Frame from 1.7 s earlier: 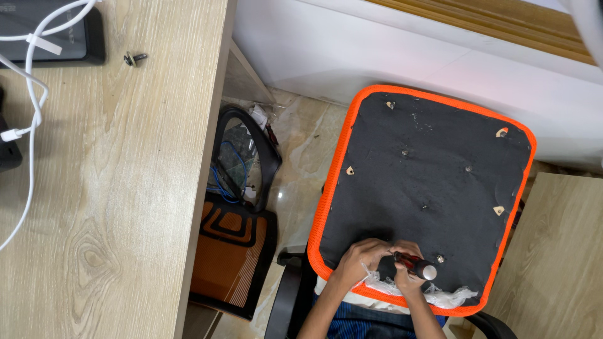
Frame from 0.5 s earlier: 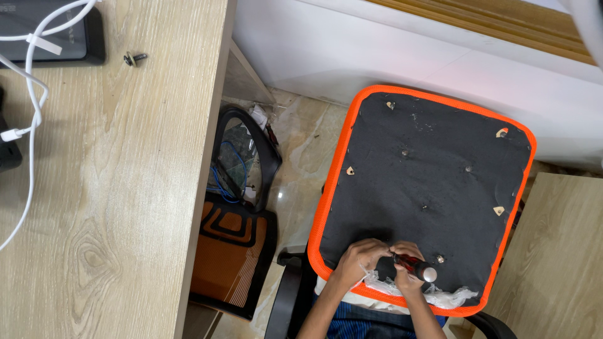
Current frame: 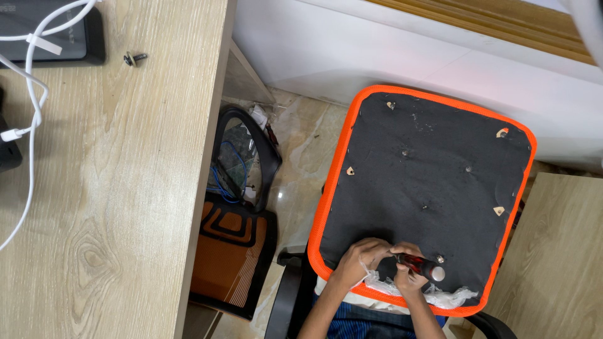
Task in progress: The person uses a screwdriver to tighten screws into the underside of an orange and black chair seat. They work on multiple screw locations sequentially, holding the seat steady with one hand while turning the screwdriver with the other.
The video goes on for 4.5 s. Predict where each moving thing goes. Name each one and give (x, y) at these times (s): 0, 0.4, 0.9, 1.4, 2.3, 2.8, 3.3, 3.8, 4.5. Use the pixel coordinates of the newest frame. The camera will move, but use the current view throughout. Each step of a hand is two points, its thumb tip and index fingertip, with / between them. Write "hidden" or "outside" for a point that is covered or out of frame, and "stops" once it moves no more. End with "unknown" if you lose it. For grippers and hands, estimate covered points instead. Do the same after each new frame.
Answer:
red and black screwdriver: (419, 265) (416, 267) (414, 268) (416, 269) (413, 269) (415, 273) (433, 265) (386, 216) (381, 193)
left hand: (383, 253)/(390, 249) (376, 256)/(389, 246) (382, 247)/(386, 243) (379, 248)/(385, 242) (380, 248)/(383, 244) (372, 253)/(385, 243) (368, 254)/(386, 232) (379, 243)/(382, 234) (398, 209)/(405, 205)
right hand: (398, 264)/(402, 249) (396, 268)/(404, 252) (399, 264)/(398, 251) (399, 267)/(402, 252) (394, 258)/(397, 250) (391, 264)/(394, 254) (408, 262)/(415, 249) (386, 235)/(389, 219) (389, 229)/(391, 218)

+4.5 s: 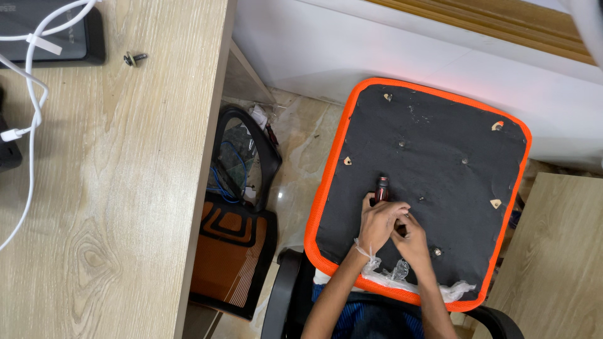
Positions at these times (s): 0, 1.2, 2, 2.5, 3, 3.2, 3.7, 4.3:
orange and black chair seat: (418, 194) (436, 194) (451, 212) (455, 218) stops
red and black screwdriver: (382, 193) (392, 177) (373, 181) (374, 183) (373, 181) (378, 180) (394, 177) (394, 177)
small dark screw: hidden (438, 206) (432, 223) (397, 192) (406, 185) (403, 182) hidden hidden
left hand: (399, 209)/(406, 205) (400, 188)/(383, 165) (381, 186)/(370, 175) (383, 190)/(376, 185) (386, 184)/(380, 188) (390, 184)/(383, 188) (405, 183)/(396, 183) (404, 183)/(394, 181)
right hand: (390, 229)/(392, 218) (437, 207)/(437, 200) (430, 225)/(430, 218) (396, 192)/(397, 186) (407, 187)/(408, 180) (403, 183)/(406, 178) stops

